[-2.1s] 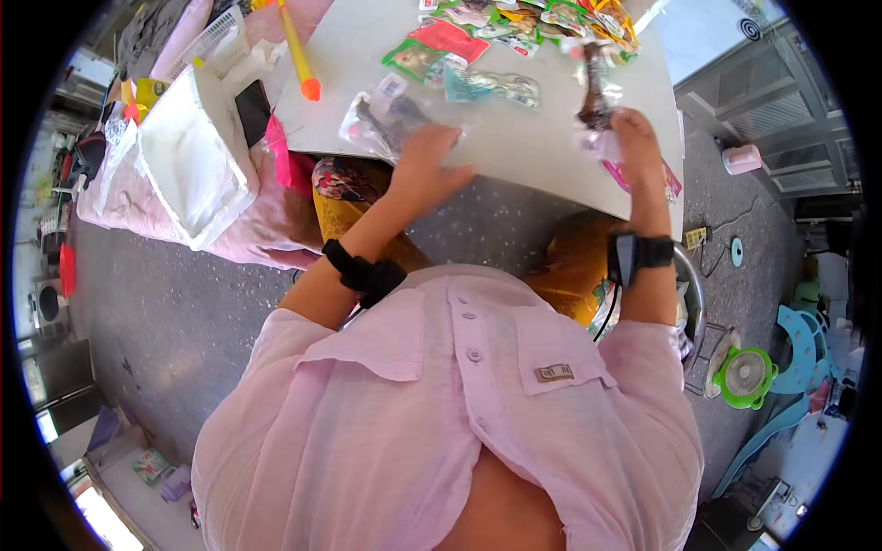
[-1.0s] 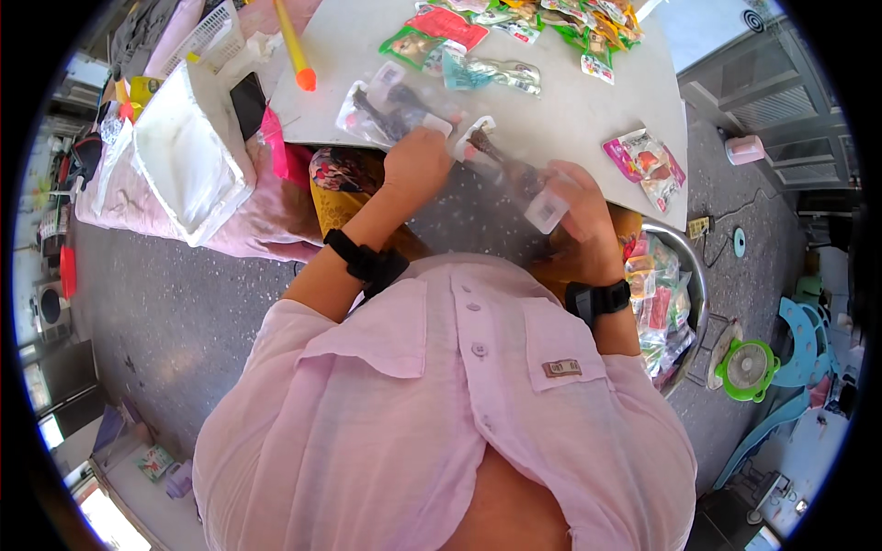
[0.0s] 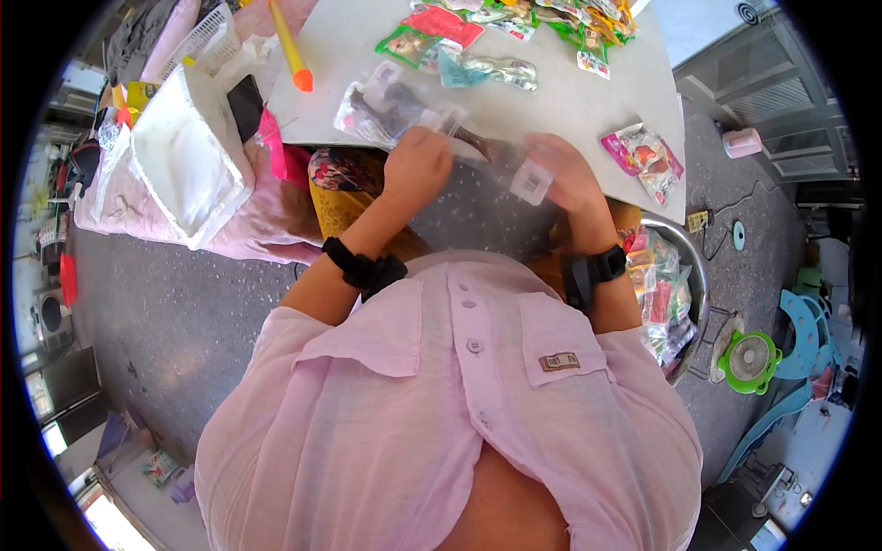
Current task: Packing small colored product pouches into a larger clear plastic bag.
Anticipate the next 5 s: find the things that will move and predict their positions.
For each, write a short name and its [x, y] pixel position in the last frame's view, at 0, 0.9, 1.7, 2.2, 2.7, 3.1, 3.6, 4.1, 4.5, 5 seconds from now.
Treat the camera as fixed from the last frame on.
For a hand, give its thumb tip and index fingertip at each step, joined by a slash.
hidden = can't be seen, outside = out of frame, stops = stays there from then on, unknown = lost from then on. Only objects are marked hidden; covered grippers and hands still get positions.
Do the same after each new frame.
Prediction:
clear pouch with dark brown snack: [493, 156] [418, 106] [414, 87] hidden hidden hidden hidden hidden hidden hidden
clear plastic bag of dark snack pouches: [393, 109] [392, 109] [406, 91] [486, 152] [521, 172] [657, 265] [685, 329] [682, 337] hidden hidden
left hand: [445, 152]/[442, 150] [436, 154]/[433, 151] [434, 149]/[434, 145] [465, 150]/[468, 155] [538, 229]/[545, 219] [518, 212]/[529, 192] [440, 205]/[441, 194] [429, 205]/[428, 195] [353, 162]/[347, 152] [215, 181]/[207, 169]
right hand: [534, 155]/[526, 142] [459, 137]/[452, 140] [457, 119]/[450, 117] [509, 148]/[482, 140] [543, 175]/[527, 171] [668, 275]/[661, 268] [690, 317]/[692, 318] [649, 231]/[647, 229] [635, 235]/[641, 229] [617, 232]/[622, 225]

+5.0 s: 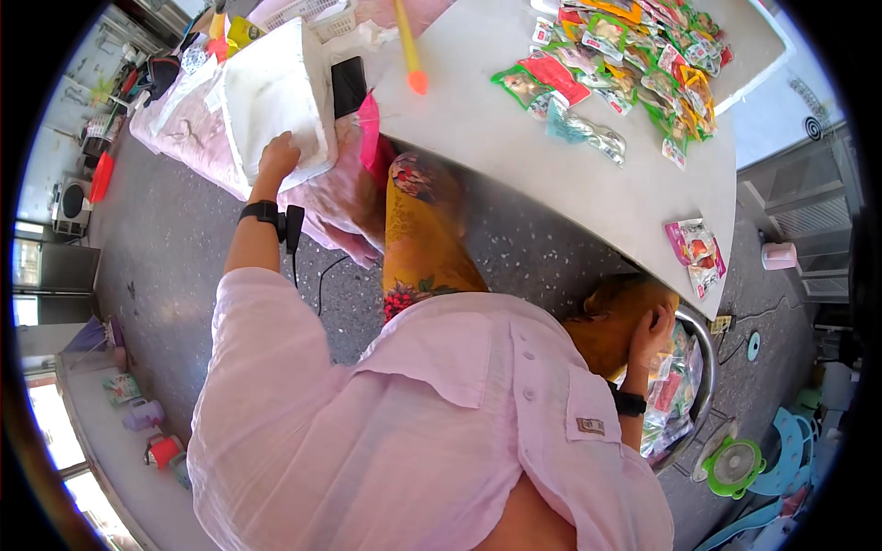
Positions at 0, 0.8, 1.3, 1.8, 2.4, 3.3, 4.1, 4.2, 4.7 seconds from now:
teal and white snack pouch: [586, 132] [586, 132] [586, 132] [582, 133] [580, 136] [612, 177] [610, 190] stops
clear plastic bag: hidden [406, 150] [475, 158] [471, 121] [479, 128] [496, 139] [508, 140] stops
left hand: [290, 145]/[285, 131] [426, 118]/[401, 127] [525, 154]/[509, 148] [483, 130]/[484, 120] [500, 146]/[498, 134] [536, 171]/[534, 163] [541, 178]/[540, 162] [543, 178]/[541, 162] [550, 184]/[546, 172]
right hand: [652, 314]/[657, 309] [593, 217]/[596, 205] [508, 169]/[507, 163] [561, 149]/[572, 132] [556, 143]/[568, 131] [639, 192]/[633, 187] [634, 221]/[636, 205] stops

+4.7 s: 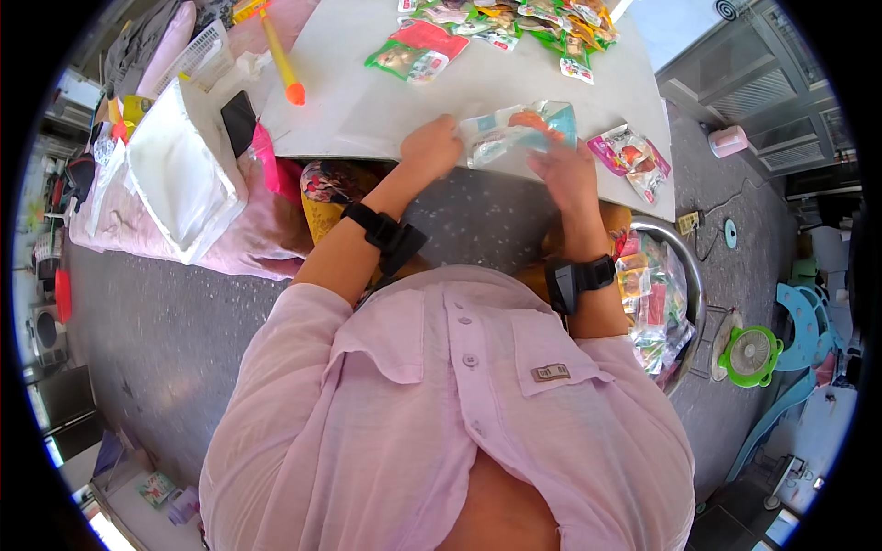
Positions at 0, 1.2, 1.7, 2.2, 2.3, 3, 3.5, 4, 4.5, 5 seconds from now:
teal and white snack pouch: [517, 132] [442, 114] [433, 108] [414, 99] [414, 98] [382, 95] [315, 68] stops
clear plastic bag: [404, 117] [416, 117] [425, 114] [410, 108] [406, 107] [379, 107] [309, 76] [315, 83] stops
left hand: [456, 143]/[450, 132] [466, 143]/[471, 129] [457, 165]/[460, 157] [454, 163]/[452, 143] [453, 141]/[450, 118] [404, 117]/[398, 93] [317, 92]/[321, 74] [196, 188]/[187, 186] [192, 180]/[193, 183] [206, 190]/[204, 198]
right hand: [550, 151]/[546, 137] [479, 142]/[479, 144] [470, 136]/[465, 136] [490, 137]/[489, 133] [508, 135]/[509, 127] [501, 146]/[502, 136] [499, 144]/[500, 133] [503, 145]/[503, 135] [510, 141]/[510, 130] [519, 138]/[520, 128]

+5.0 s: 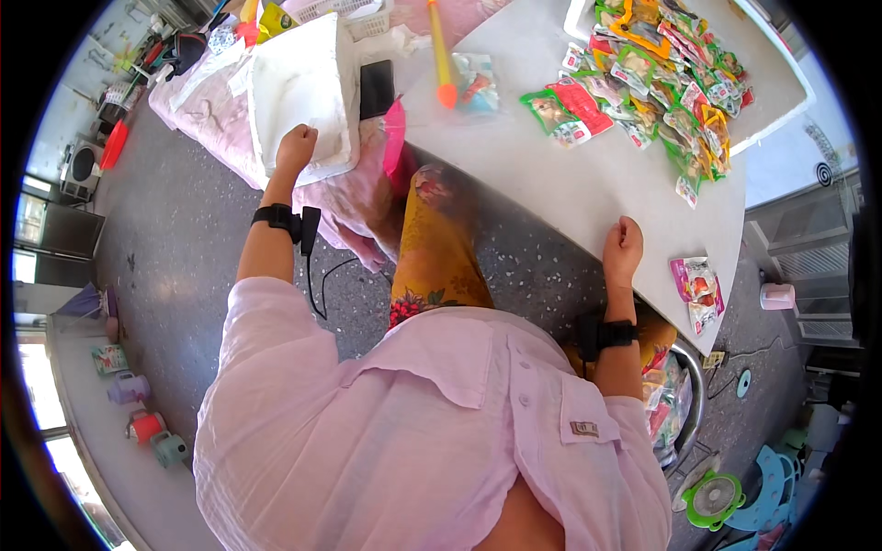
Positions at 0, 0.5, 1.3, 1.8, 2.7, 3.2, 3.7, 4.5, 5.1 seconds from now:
clear plastic bag: [296, 121] [398, 112] [525, 169] [482, 95] [541, 171] [554, 178] [564, 180] stops
green snack pouch: [555, 117] [555, 117] [555, 117] [552, 117] [642, 232] [616, 237] [605, 211] [591, 186] [588, 187]
left hand: [315, 131]/[309, 137] [428, 116]/[412, 128] [552, 190]/[548, 183] [499, 124]/[510, 108] [583, 205]/[585, 189] [593, 213]/[596, 204] [590, 224]/[595, 218] [582, 229]/[590, 223] [575, 231]/[581, 225]
right hand: [617, 229]/[621, 221] [607, 217]/[612, 212] [569, 196]/[564, 188] [563, 136]/[582, 124] [655, 245]/[664, 243] [624, 236]/[631, 230] [626, 225]/[624, 221] [619, 219]/[618, 216] [671, 200]/[676, 197]

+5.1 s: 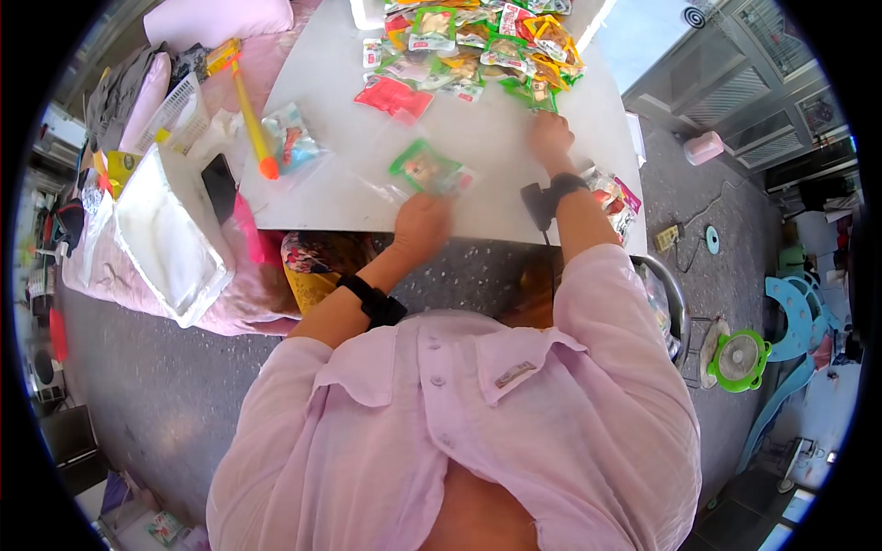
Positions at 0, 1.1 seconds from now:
green snack pouch: [540, 99] [530, 149]
left hand: [445, 215]/[449, 206] [450, 191]/[442, 189]
right hand: [535, 126]/[539, 120] [540, 161]/[540, 151]

